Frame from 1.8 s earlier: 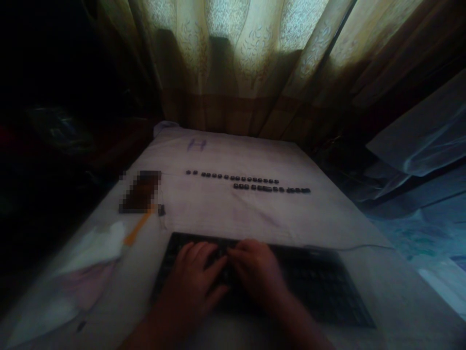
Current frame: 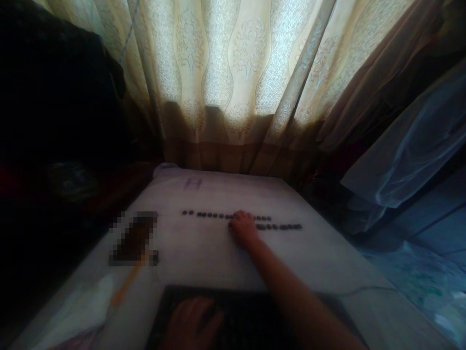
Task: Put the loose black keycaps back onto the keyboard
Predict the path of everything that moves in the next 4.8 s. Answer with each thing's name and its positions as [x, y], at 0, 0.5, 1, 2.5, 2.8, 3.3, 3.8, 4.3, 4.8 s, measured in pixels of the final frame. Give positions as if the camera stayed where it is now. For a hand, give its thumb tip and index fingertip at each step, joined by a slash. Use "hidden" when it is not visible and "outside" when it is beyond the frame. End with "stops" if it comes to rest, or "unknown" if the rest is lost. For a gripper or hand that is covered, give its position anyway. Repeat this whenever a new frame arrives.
black keycap: [231, 226] [230, 244] [240, 303] [235, 313] [236, 314] [236, 312] [237, 313] [238, 313] hidden
left hand: [210, 333]/[220, 314] [210, 344]/[222, 315] [220, 349]/[232, 331] outside/[234, 324] outside/[235, 322] outside/[235, 320] outside/[236, 320] stops
right hand: [230, 227]/[230, 226] [231, 248]/[228, 244] [244, 313]/[235, 300] [240, 313]/[232, 306] [241, 313]/[232, 306] [243, 314]/[233, 306] [242, 313]/[234, 307] [245, 316]/[235, 308] [244, 319]/[234, 317]

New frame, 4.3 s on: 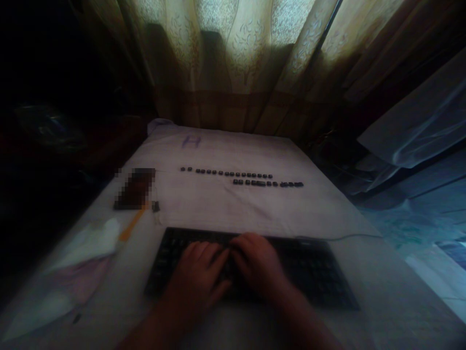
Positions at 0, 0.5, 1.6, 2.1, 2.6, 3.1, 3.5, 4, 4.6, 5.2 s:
black keycap: [236, 182] [236, 182] [236, 182] [236, 182] [234, 181] [227, 188] [223, 242] [210, 261] [211, 261] [214, 244]
black keyboard: [250, 265] [250, 265] [242, 268] [218, 259] [225, 260] stops
left hand: [224, 274]/[229, 254] [226, 273]/[228, 254] [222, 292]/[232, 257] [198, 261]/[218, 249] [197, 260]/[218, 248] [213, 289]/[219, 249] [213, 279]/[216, 253] [208, 267]/[208, 270] [208, 268]/[210, 271] [204, 264]/[213, 247]
right hand: [237, 251]/[229, 246] [236, 253]/[227, 251] [265, 235]/[260, 237] [248, 216]/[248, 221] [236, 183]/[234, 179] [229, 191]/[227, 189] [230, 242]/[224, 236] [215, 268]/[208, 262] [218, 269]/[212, 264] [220, 246]/[216, 244]

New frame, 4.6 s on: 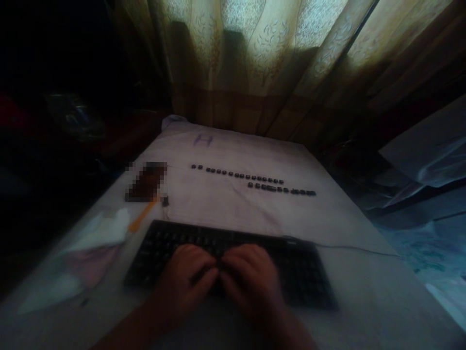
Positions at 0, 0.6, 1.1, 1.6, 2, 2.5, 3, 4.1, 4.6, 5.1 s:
black keycap: [219, 262] [221, 245] [220, 243] [221, 244] hidden hidden hidden hidden hidden hidden
left hand: [215, 269]/[216, 273] [210, 264]/[219, 248] stops
right hand: [225, 271]/[220, 265] [226, 248]/[222, 246] [226, 246]/[221, 243] [224, 250]/[222, 247] [220, 253]/[220, 246] [255, 232]/[248, 231] [259, 235]/[258, 245] [296, 212]/[289, 221] [295, 212]/[286, 218] [270, 189]/[265, 188]

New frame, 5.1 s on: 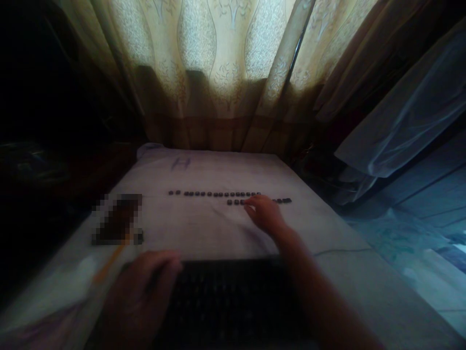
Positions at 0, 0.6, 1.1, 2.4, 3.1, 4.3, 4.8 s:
black keycap: [230, 202] [230, 203] [228, 208] [210, 273] [209, 277] [212, 278] hidden
left hand: [162, 283]/[161, 271] [185, 285]/[189, 283] [184, 282]/[187, 280] [195, 288]/[199, 288] [198, 295]/[209, 283] [201, 293]/[209, 287] [199, 292]/[206, 286]
right hand: [247, 206]/[243, 206] [230, 204]/[230, 203] [229, 209]/[228, 210] [215, 281]/[208, 273] [214, 281]/[207, 278] [218, 274]/[218, 278] [225, 263]/[227, 268]

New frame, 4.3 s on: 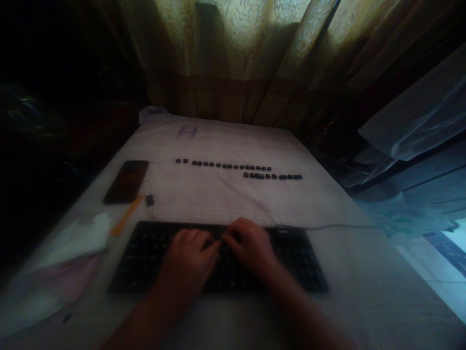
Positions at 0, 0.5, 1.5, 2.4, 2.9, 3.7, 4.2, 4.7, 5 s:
black keycap: [246, 175] [246, 175] [246, 175] [246, 175] [226, 214] [219, 247] [231, 239] stops
left hand: [212, 250]/[219, 246] [211, 249]/[217, 244] [195, 237]/[201, 227] [197, 237]/[203, 227] [204, 242]/[208, 229] [214, 253]/[216, 247] [216, 254]/[222, 249] [218, 260]/[226, 245] [218, 261]/[227, 244]
right hand: [227, 237]/[227, 239] [235, 227]/[237, 232] [261, 182]/[257, 179] [246, 177]/[244, 178] [229, 215]/[222, 211] [226, 251]/[220, 244] [236, 244]/[230, 238] stops

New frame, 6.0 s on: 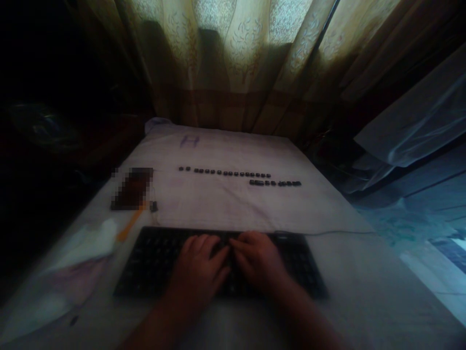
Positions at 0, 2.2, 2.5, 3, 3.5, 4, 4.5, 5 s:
black keycap: [252, 182] [252, 182] [252, 182] [252, 182] [253, 182] [246, 234] [238, 246] [237, 247]
small black wire keycap puller: [154, 206] [163, 202] [149, 205] stops
left hand: [223, 262]/[228, 250] [166, 203]/[161, 196] [157, 205]/[153, 197] [195, 222]/[196, 221] [195, 228]/[196, 231] [206, 235]/[209, 231] [228, 267]/[236, 251] [228, 268]/[236, 252]
right hand: [238, 251]/[227, 243] [257, 234]/[253, 236] [257, 234]/[253, 236] [271, 200]/[266, 199] [252, 183]/[250, 182] [250, 239]/[244, 234] [241, 250]/[235, 247] [240, 249]/[232, 246]

